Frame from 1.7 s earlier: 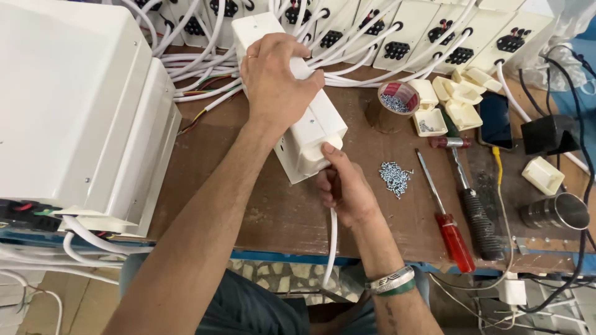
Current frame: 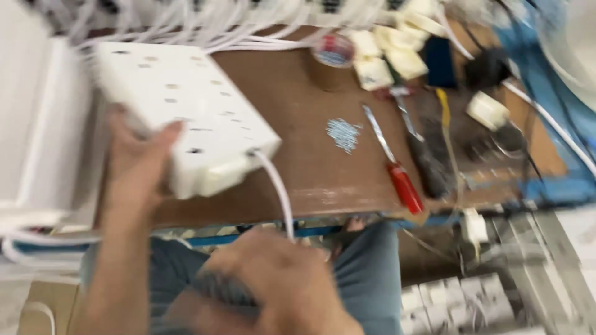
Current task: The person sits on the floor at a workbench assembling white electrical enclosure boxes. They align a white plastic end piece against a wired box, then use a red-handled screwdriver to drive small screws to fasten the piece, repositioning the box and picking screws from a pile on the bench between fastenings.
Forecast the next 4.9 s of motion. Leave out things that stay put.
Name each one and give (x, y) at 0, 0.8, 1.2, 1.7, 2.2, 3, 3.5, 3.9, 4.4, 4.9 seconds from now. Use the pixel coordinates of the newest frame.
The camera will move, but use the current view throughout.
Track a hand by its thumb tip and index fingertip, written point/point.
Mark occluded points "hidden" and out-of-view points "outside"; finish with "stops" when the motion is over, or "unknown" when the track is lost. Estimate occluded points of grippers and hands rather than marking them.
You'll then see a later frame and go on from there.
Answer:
white enclosure box with cable: (186, 116) (238, 98) (269, 207) (384, 278) (586, 322) (468, 317) (525, 292) (516, 286) (506, 293) (504, 300)
left hand: (178, 128)/(126, 102) (235, 227)/(243, 213) (284, 283)/(289, 257) unknown
right hand: outside/(254, 322) (257, 140)/(301, 115) (330, 234)/(321, 222) (350, 286)/(347, 259) outside/(424, 318) (443, 330)/(428, 325) (496, 306)/(477, 299) (493, 301)/(476, 297) (472, 309)/(461, 302) (422, 288)/(424, 295)

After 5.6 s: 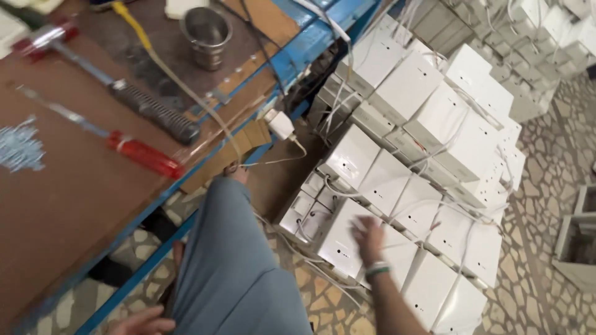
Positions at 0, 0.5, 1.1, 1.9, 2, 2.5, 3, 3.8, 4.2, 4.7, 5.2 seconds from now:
left hand: (147, 316)/(163, 304) outside unknown
right hand: (378, 216)/(369, 216) (4, 211)/(4, 196) outside unknown

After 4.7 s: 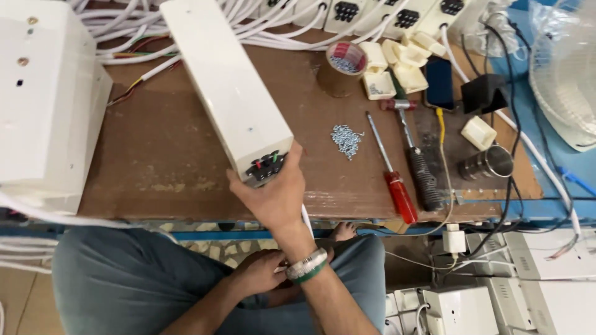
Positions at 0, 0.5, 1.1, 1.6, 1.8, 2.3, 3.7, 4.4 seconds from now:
white plastic end cover: (410, 56) (410, 56) (410, 56) (410, 56) (410, 56) (410, 56) (369, 216) (283, 227)
left hand: (289, 275)/(292, 258) (293, 275)/(292, 261) (298, 275)/(296, 263) (305, 238)/(314, 238) (300, 233)/(310, 235) (297, 235)/(307, 238) (290, 256)/(290, 255) (287, 249)/(298, 209)
right hand: (232, 173)/(281, 136) (349, 148)/(358, 134) (352, 155)/(357, 153) (342, 166)/(348, 167) (342, 167)/(347, 167) (340, 167)/(348, 168) (409, 225)/(394, 213) (302, 261)/(301, 248)

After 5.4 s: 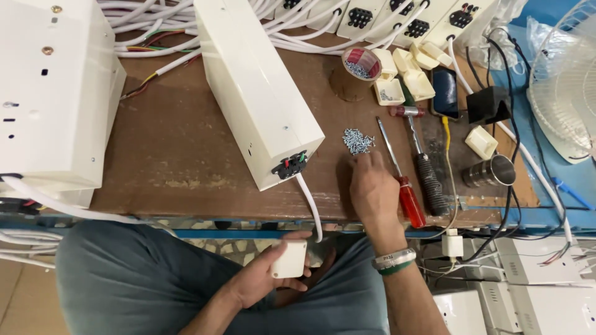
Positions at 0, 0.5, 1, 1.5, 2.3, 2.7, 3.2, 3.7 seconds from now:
white plastic end cover: (290, 259) (283, 245) (294, 252) (282, 256) (255, 244) (196, 214) (191, 211) (187, 210)
red-handled screwdriver: (401, 179) (401, 179) (401, 179) (401, 179) (409, 178) (297, 265) (294, 261) (295, 261)
left hand: (288, 246)/(309, 239) (276, 220)/(300, 220) (287, 226)/(305, 228) (292, 233)/(304, 231) (253, 216)/(261, 218) (186, 183)/(200, 182) (181, 178)/(193, 178) (180, 176)/(192, 179)
right hand: (357, 167)/(361, 162) (346, 189)/(348, 187) (387, 202)/(387, 199) (303, 242)/(311, 217) (411, 193)/(417, 185) (306, 293)/(309, 265) (295, 285)/(301, 256) (294, 286)/(302, 256)

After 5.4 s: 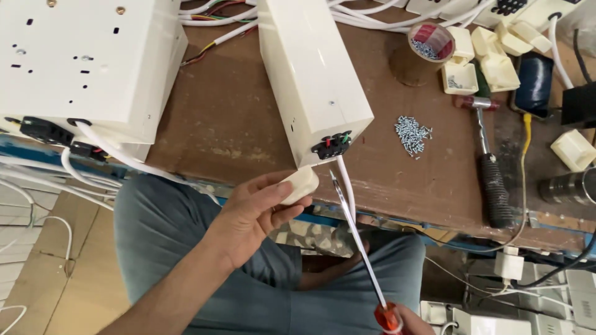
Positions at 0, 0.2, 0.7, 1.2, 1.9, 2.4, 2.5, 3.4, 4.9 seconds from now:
white plastic end cover: (299, 185) (307, 184) (332, 189) (331, 162) (333, 155) (334, 150) (334, 150) (334, 150) (326, 122)
red-handled screwdriver: (377, 288) (373, 294) (388, 288) (385, 269) (400, 262) (405, 247) (404, 251) (398, 247) (390, 217)
left hand: (285, 182)/(300, 176) (295, 183)/(303, 174) (325, 195)/(320, 173) (338, 166)/(332, 174) (340, 159)/(337, 166) (357, 167)/(371, 174) (370, 185)/(392, 183) (362, 177)/(376, 178) (354, 134)/(367, 137)
right hand: (391, 320)/(386, 302) (387, 308)/(379, 302) (392, 320)/(401, 295) (388, 301)/(399, 279) (399, 293)/(423, 269) (429, 266)/(410, 271) (425, 271)/(404, 262) (427, 290)/(397, 289) (393, 256)/(399, 238)

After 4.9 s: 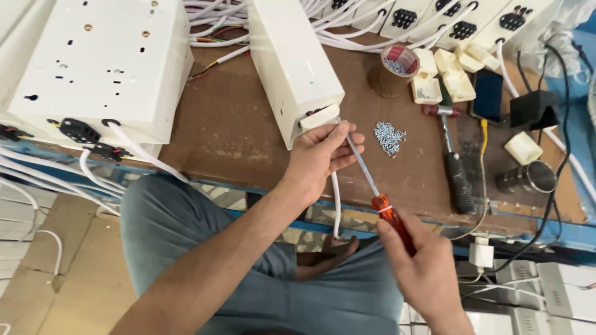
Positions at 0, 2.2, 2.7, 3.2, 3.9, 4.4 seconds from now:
red-handled screwdriver: (378, 196) (373, 193) (376, 188) (374, 186) (370, 192) (438, 239)
left hand: (344, 126)/(354, 129) (338, 120)/(347, 124) (334, 117)/(345, 121) (333, 116)/(342, 120) (338, 116)/(347, 120) (401, 158)/(398, 154)
right hand: (382, 225)/(386, 212) (381, 229)/(398, 211) (393, 221)/(393, 211) (405, 214)/(379, 229) (382, 218)/(364, 222) (442, 262)/(422, 260)

